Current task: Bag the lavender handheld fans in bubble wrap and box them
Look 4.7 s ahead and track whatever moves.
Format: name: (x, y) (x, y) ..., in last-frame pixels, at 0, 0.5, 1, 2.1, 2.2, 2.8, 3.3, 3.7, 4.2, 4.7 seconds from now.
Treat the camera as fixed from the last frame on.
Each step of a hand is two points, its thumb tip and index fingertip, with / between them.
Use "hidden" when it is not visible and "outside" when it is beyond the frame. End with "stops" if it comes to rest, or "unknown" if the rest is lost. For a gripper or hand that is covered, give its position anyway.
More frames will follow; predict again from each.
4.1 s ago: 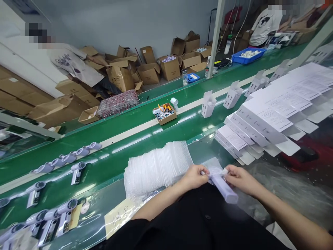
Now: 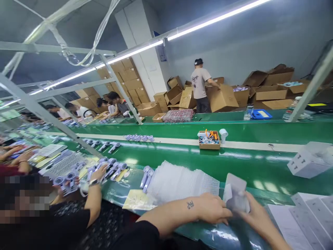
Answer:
white product box: (235, 197) (258, 154) stops
lavender handheld fan: (145, 176) (145, 176) (141, 172) (230, 227) (231, 227) (230, 242) (228, 246) outside (233, 232) (209, 199)
clear bubble wrap bag: hidden hidden hidden (217, 189) (218, 188) (215, 196) (217, 208) (230, 249) (233, 232) (208, 198)
white product box: hidden hidden hidden (291, 238) (291, 238) (291, 238) (291, 238) (291, 238) (291, 238) (280, 229)
left hand: (226, 223)/(230, 216) (143, 181)/(145, 180) (142, 175)/(143, 179) (216, 207)/(217, 209) (214, 202)/(214, 205) (217, 230)/(220, 232) (217, 226)/(219, 226) (216, 236)/(222, 234) (230, 238)/(236, 218) (202, 179)/(200, 182)

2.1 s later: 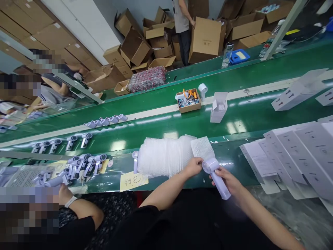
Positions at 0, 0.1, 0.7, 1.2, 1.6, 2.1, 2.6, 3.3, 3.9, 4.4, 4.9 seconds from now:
lavender handheld fan: (217, 178) (218, 178) (218, 189) (216, 191) (219, 197) (222, 188) (197, 166) (209, 159) (223, 146) hidden hidden
clear bubble wrap bag: (202, 150) (204, 149) (202, 159) (205, 167) (219, 196) (222, 189) (196, 166) (210, 159) (223, 146) hidden hidden
white product box: (259, 165) (259, 165) (259, 165) (259, 165) (259, 165) (259, 165) (252, 162) (208, 158) (220, 143) (222, 124) (224, 107)
lavender handheld fan: (135, 160) (135, 160) (135, 160) (135, 160) (135, 160) (135, 160) (135, 160) (135, 160) (135, 160) (135, 160) (128, 158)
left hand: (204, 165)/(204, 166) (202, 162)/(202, 164) (208, 185)/(210, 186) (207, 182)/(209, 180) (207, 192)/(212, 187) (221, 195)/(223, 175) (188, 152)/(186, 154) (208, 156)/(205, 152) (212, 168)/(214, 160) (127, 164)/(130, 164) (130, 164)/(131, 166)
right hand: (216, 173)/(213, 167) (215, 173)/(211, 166) (213, 177)/(216, 172) (217, 181)/(217, 182) (228, 206)/(229, 201) (231, 182)/(229, 179) (249, 180)/(251, 182) (209, 170)/(212, 162) (220, 153)/(227, 139) unknown

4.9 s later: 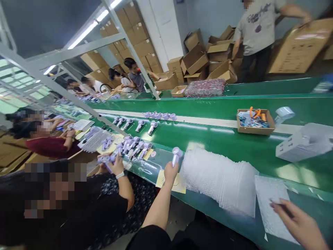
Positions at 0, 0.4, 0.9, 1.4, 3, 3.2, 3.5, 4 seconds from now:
lavender handheld fan: (176, 157) (285, 219) outside outside outside (298, 223) (301, 192) (312, 194)
clear bubble wrap bag: (274, 206) (274, 206) (289, 208) (302, 203) outside (287, 214) (289, 186) (296, 185)
white product box: hidden hidden hidden hidden outside outside (290, 195) (270, 188)
left hand: (177, 163)/(177, 166) (278, 225)/(273, 228) (307, 233)/(303, 228) (310, 240)/(311, 243) (330, 240)/(314, 232) (289, 193)/(280, 192) (285, 173)/(278, 171) (311, 179)/(286, 172)
right hand: (268, 210)/(269, 204) (300, 219)/(287, 210) outside outside unknown

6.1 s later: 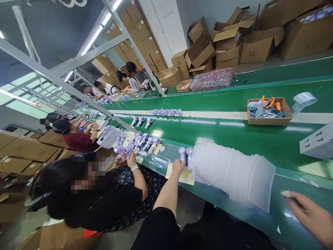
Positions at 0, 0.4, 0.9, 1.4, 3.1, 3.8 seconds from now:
lavender handheld fan: (183, 156) (256, 187) outside outside outside outside
clear bubble wrap bag: hidden hidden (267, 180) (303, 188) outside (324, 204)
left hand: (184, 160)/(182, 163) (245, 188)/(246, 193) (270, 203)/(269, 203) (304, 204)/(306, 207) outside (308, 178)/(296, 174)
right hand: (285, 197)/(285, 194) (275, 193)/(260, 187) outside outside/(325, 227) outside unknown

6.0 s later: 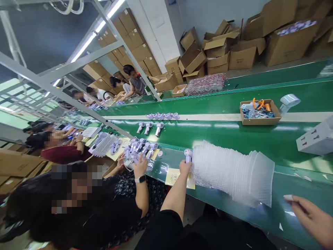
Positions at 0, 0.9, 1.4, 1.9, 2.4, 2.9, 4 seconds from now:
lavender handheld fan: (188, 157) outside outside outside outside outside outside
clear bubble wrap bag: hidden (270, 176) (295, 177) (300, 177) (319, 190) (314, 205) (298, 177)
left hand: (188, 163)/(185, 163) (268, 197)/(270, 198) (300, 195)/(298, 196) (324, 224)/(327, 229) (301, 221)/(306, 221) (297, 225)/(297, 224) (293, 162)/(282, 161)
right hand: (290, 204)/(287, 200) outside outside/(321, 213) outside (332, 228)/outside outside outside

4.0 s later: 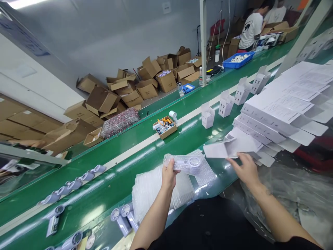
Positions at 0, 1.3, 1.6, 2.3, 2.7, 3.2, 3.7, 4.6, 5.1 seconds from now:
lavender handheld fan: (185, 165) (198, 143) hidden hidden hidden hidden hidden hidden hidden
clear bubble wrap bag: (183, 164) (197, 142) hidden hidden hidden hidden hidden hidden hidden
white product box: (227, 149) (198, 146) (198, 139) (198, 122) stops
lavender handheld fan: (120, 221) (120, 221) (120, 221) (114, 221) (210, 169) (234, 173) (227, 184) (235, 221) (217, 188)
clear bubble wrap bag: (203, 169) (203, 169) (203, 169) (203, 169) (203, 169) (202, 162) (204, 161) (224, 206) (217, 184)
left hand: (175, 158)/(176, 159) (203, 165)/(201, 158) (151, 200)/(155, 200) (118, 225)/(124, 228) (202, 176)/(209, 183) (212, 172)/(215, 172) (209, 178)/(212, 179) (218, 208)/(220, 208) (213, 193)/(210, 174)
right hand: (224, 162)/(228, 156) (201, 148)/(198, 137) unknown

